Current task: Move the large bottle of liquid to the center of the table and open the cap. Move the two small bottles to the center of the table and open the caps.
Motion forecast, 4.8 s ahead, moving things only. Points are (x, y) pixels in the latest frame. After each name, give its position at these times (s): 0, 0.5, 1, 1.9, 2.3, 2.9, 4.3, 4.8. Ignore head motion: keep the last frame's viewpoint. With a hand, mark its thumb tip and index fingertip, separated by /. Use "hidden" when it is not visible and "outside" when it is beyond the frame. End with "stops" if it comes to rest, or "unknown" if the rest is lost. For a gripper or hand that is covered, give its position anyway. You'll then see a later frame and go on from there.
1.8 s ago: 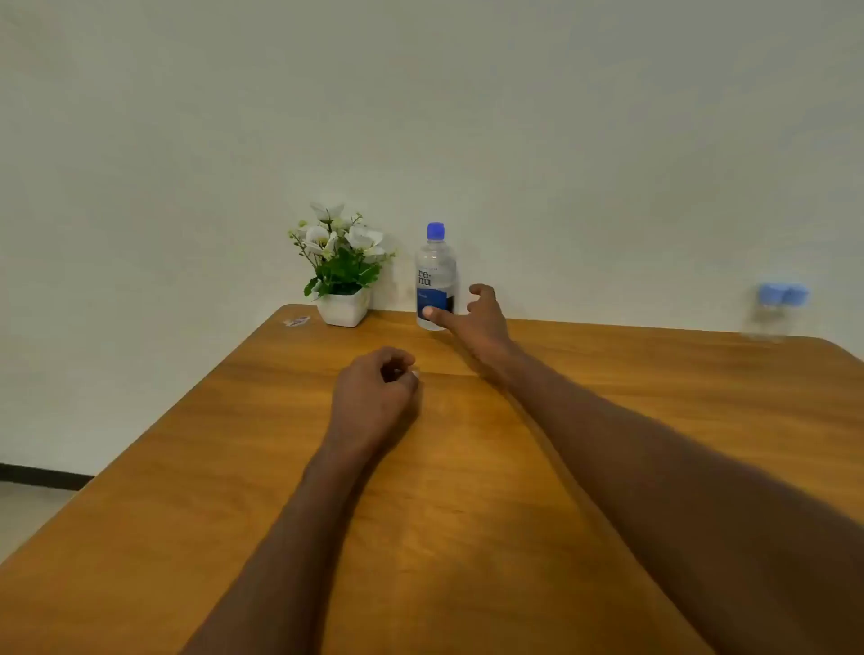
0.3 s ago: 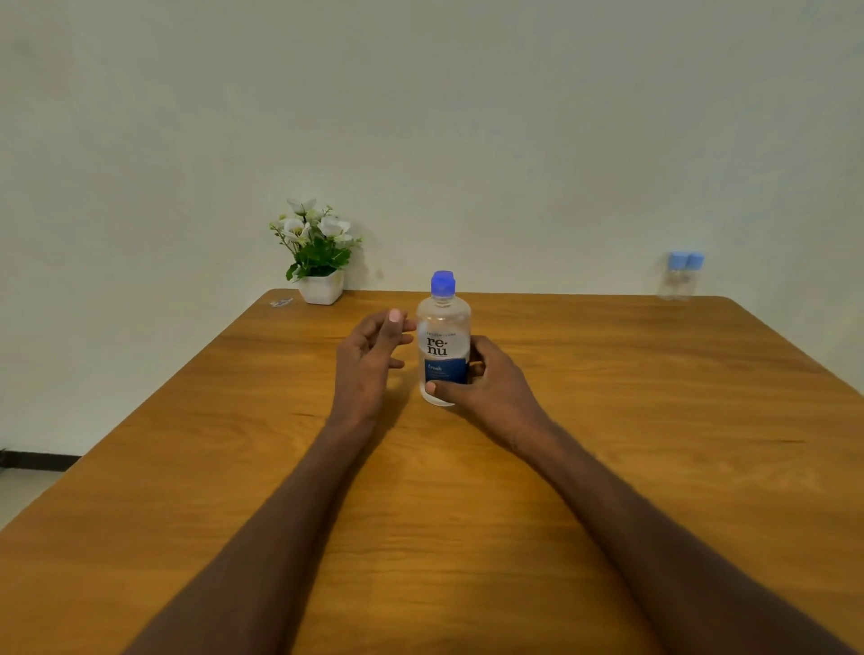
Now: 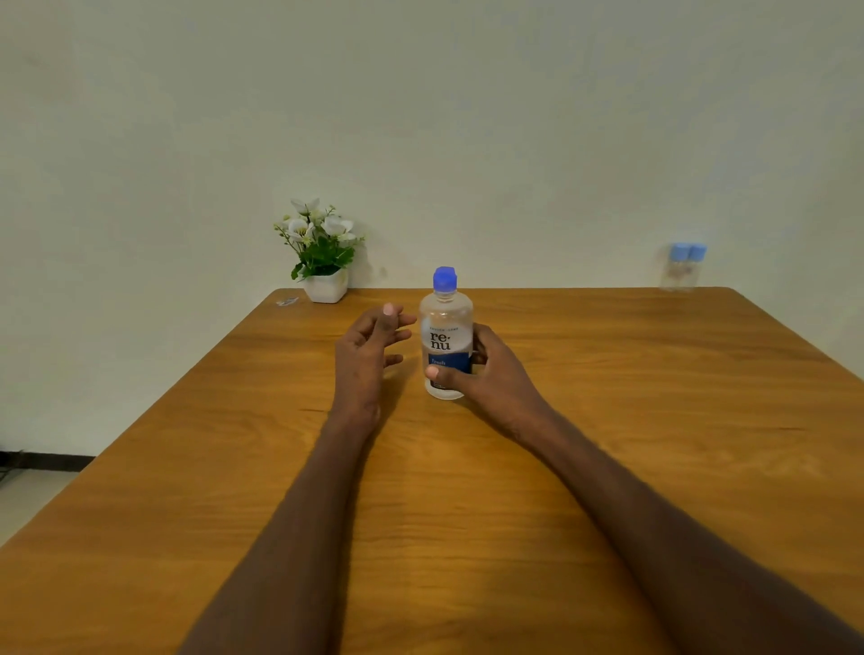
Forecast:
dark blue bottle cap: (444, 280) (446, 279) (414, 261) (398, 369) stops
small clear bottle: (690, 275) (690, 275) (690, 275) (690, 275) (690, 275) (690, 275) (689, 277) (707, 263)
small light blue cap: (698, 253) (698, 253) (698, 253) (698, 253) (698, 253) (698, 253) (697, 253) (721, 243)
left hand: (388, 305)/(405, 311) (448, 292)/(434, 269) (419, 273)/(408, 260) (411, 381)/(411, 352) (415, 380)/(410, 355) (370, 330)/(374, 317) (596, 316)/(597, 315) (590, 312)/(594, 309)
right hand: (424, 370)/(456, 321) (428, 374)/(449, 332) (427, 378)/(448, 334) (442, 373)/(479, 324) (440, 382)/(473, 331) (503, 375)/(511, 312) (683, 281)/(701, 271) (699, 273)/(707, 270)

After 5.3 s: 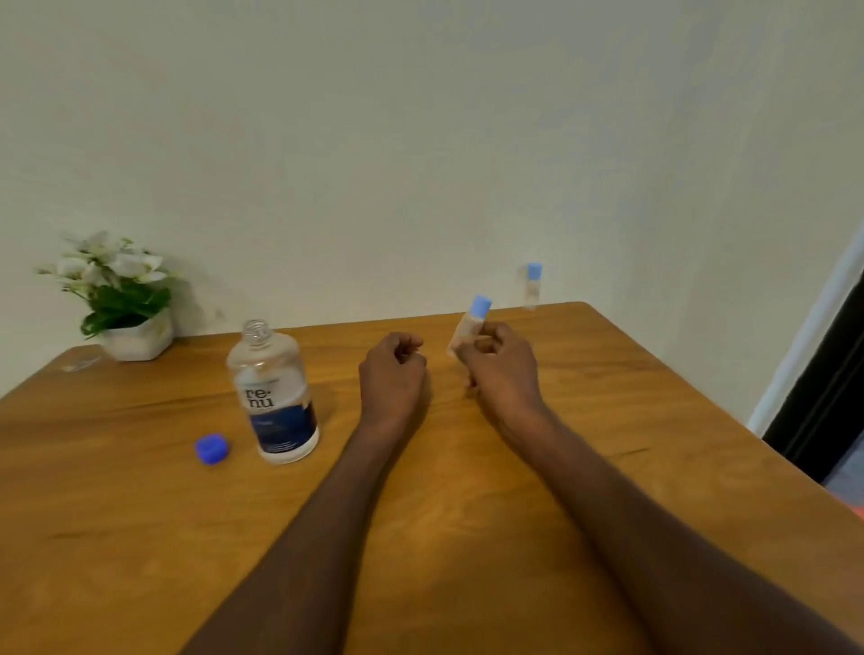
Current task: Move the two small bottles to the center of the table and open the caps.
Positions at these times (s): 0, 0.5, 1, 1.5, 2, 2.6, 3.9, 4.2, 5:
small clear bottle: (464, 336) (415, 394) stops
small clear bottle: (532, 294) (532, 294) (532, 294) (532, 294) (532, 294) (532, 294) (531, 294) (534, 338) (451, 390)
small light blue cap: (479, 307) (412, 359) stops
small light blue cap: (535, 271) (535, 271) (535, 271) (535, 271) (535, 271) (535, 271) (540, 270) (549, 311) (451, 354)
left hand: (416, 356)/(421, 340) (378, 386)/(357, 351) (388, 377)/(387, 356) (397, 376)/(396, 357) (391, 354)/(389, 335) (488, 353)/(499, 323) (492, 348)/(506, 335) (506, 381)/(536, 361) (418, 373)/(392, 337)
right hand: (458, 340)/(472, 328) (410, 397)/(418, 373) (404, 398)/(415, 384) (405, 398)/(415, 384) (408, 416)/(425, 352) (545, 329)/(545, 319) (525, 298)/(535, 297) (524, 344)/(532, 340) (430, 408)/(473, 355)

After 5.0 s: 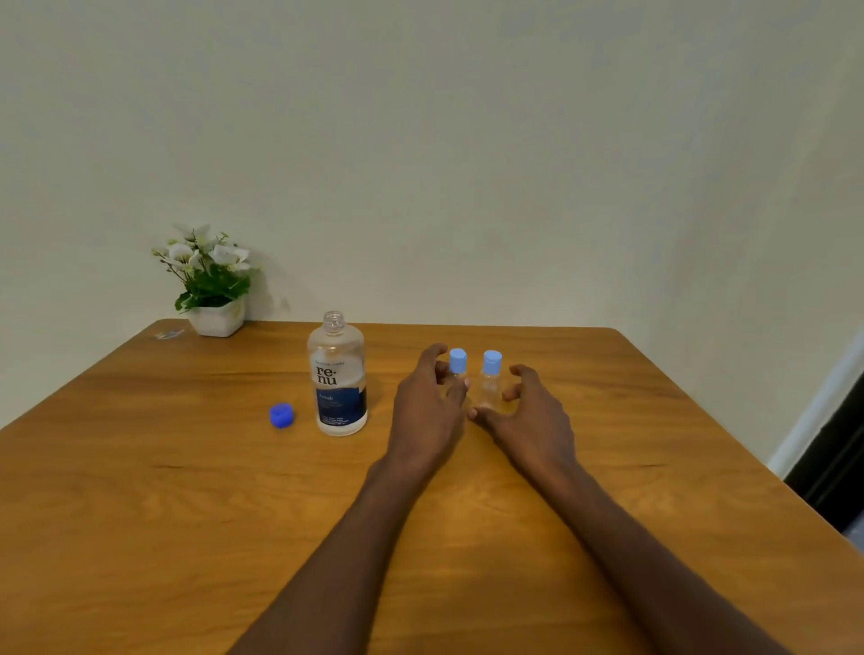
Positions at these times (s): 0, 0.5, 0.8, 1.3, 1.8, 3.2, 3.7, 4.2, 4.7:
small light blue cap: (458, 361) (409, 380) (403, 375) (417, 377) stops
left hand: (463, 374)/(443, 341) (429, 385)/(411, 364) (420, 383)/(411, 360) (423, 381)/(430, 364) (422, 377)/(425, 365) (422, 383)/(419, 366) stops
right hand: (469, 406)/(510, 365) (477, 399)/(481, 376) (447, 395)/(440, 391) (459, 397)/(442, 414) (455, 405)/(445, 402) (469, 388)/(452, 401) (461, 396)/(453, 400) (457, 400)/(452, 396) (462, 389)/(452, 397)

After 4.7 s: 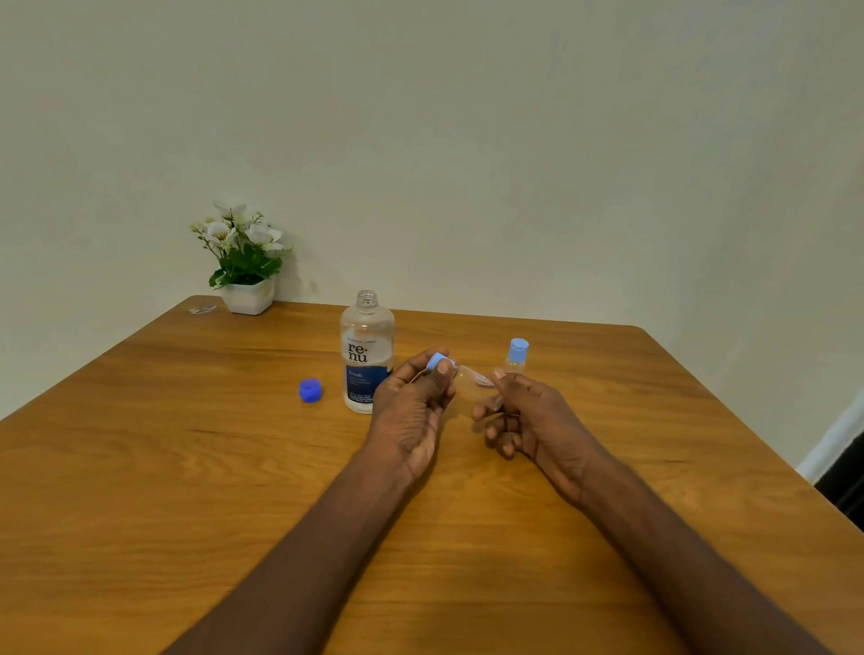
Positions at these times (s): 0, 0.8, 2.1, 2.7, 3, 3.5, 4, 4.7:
small light blue cap: (439, 362) (437, 363) (436, 362) (444, 365) (443, 378) (464, 393) (386, 426) (325, 441)
left hand: (450, 367)/(444, 353) (449, 368)/(442, 353) (450, 368)/(443, 355) (443, 363)/(454, 361) (430, 367)/(455, 371) (459, 371)/(464, 375) (404, 420)/(393, 406) (346, 450)/(325, 418)
right hand: (490, 374)/(479, 382) (493, 372)/(478, 383) (492, 379)/(483, 388) (467, 423)/(465, 401) (472, 411)/(480, 393) (471, 423)/(474, 400) (458, 429)/(489, 421) (383, 450)/(393, 454)

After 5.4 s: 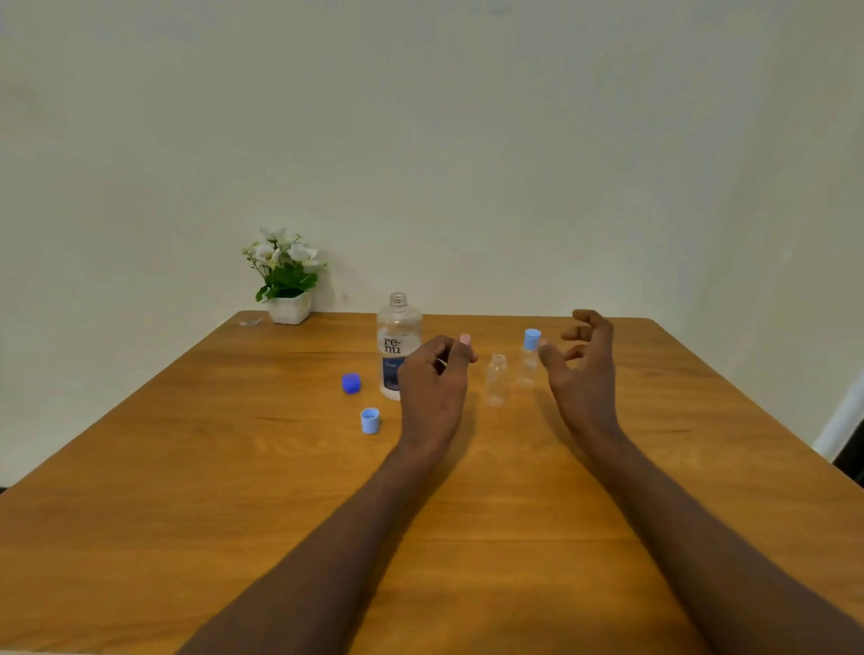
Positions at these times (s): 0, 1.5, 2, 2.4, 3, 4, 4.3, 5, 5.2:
small clear bottle: (528, 369) (560, 427) (553, 421) (563, 412) (550, 410) (541, 401) stops
small light blue cap: (532, 339) (528, 395) (525, 393) (524, 391) (513, 389) (503, 382) (502, 381) stops
left hand: (461, 334)/(476, 361) (538, 396)/(538, 379) (533, 396)/(530, 382) (534, 399)/(532, 380) (522, 392)/(523, 376) (515, 384)/(508, 369) stops
right hand: (544, 341)/(573, 317) (559, 396)/(539, 425) (554, 408)/(541, 417) (565, 387)/(550, 409) (556, 400)/(547, 398) (554, 401)/(546, 395) (554, 408)/(546, 388) (568, 380)/(542, 396) (556, 402)/(546, 392)

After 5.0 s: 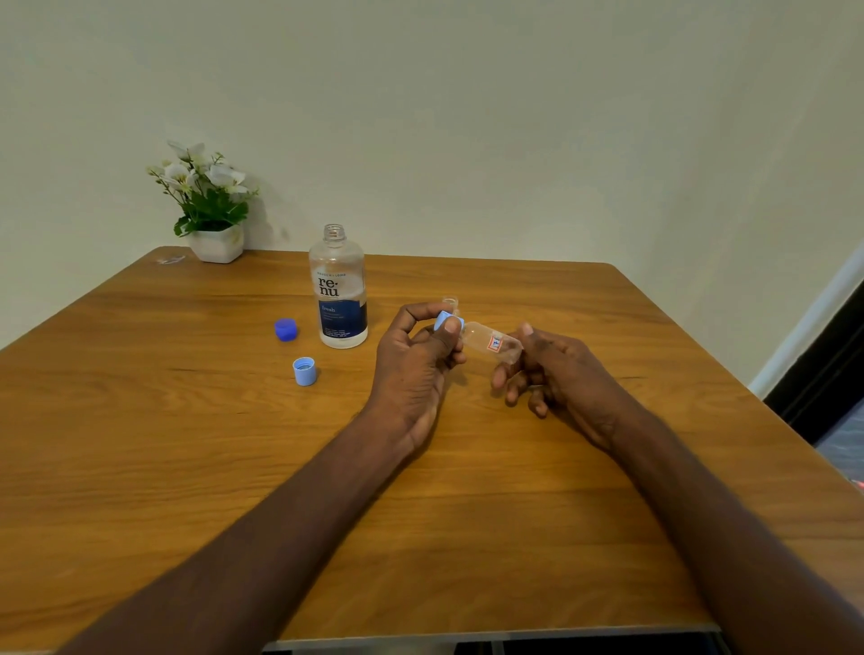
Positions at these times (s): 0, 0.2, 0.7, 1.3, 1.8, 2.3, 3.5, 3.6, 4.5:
small clear bottle: (491, 342) (491, 343) (492, 350) (500, 358) (496, 354) (508, 343) (483, 325) stops
small light blue cap: (448, 321) (449, 323) (452, 326) (460, 329) (466, 327) (429, 303) (327, 328) (276, 342) (271, 379)
left hand: (460, 325)/(453, 308) (461, 326)/(455, 308) (464, 329)/(458, 313) (470, 335)/(463, 317) (473, 333)/(471, 315) (427, 310)/(435, 291) (342, 338)/(328, 302) (298, 348)/(280, 307) (280, 385)/(232, 314)
right hand: (522, 326)/(494, 343) (508, 351)/(499, 340) (514, 340)/(502, 333) (501, 368)/(503, 338) (502, 377)/(498, 346) (500, 361)/(508, 331) (483, 332)/(532, 279) (481, 328)/(517, 273) (332, 335)/(361, 269)

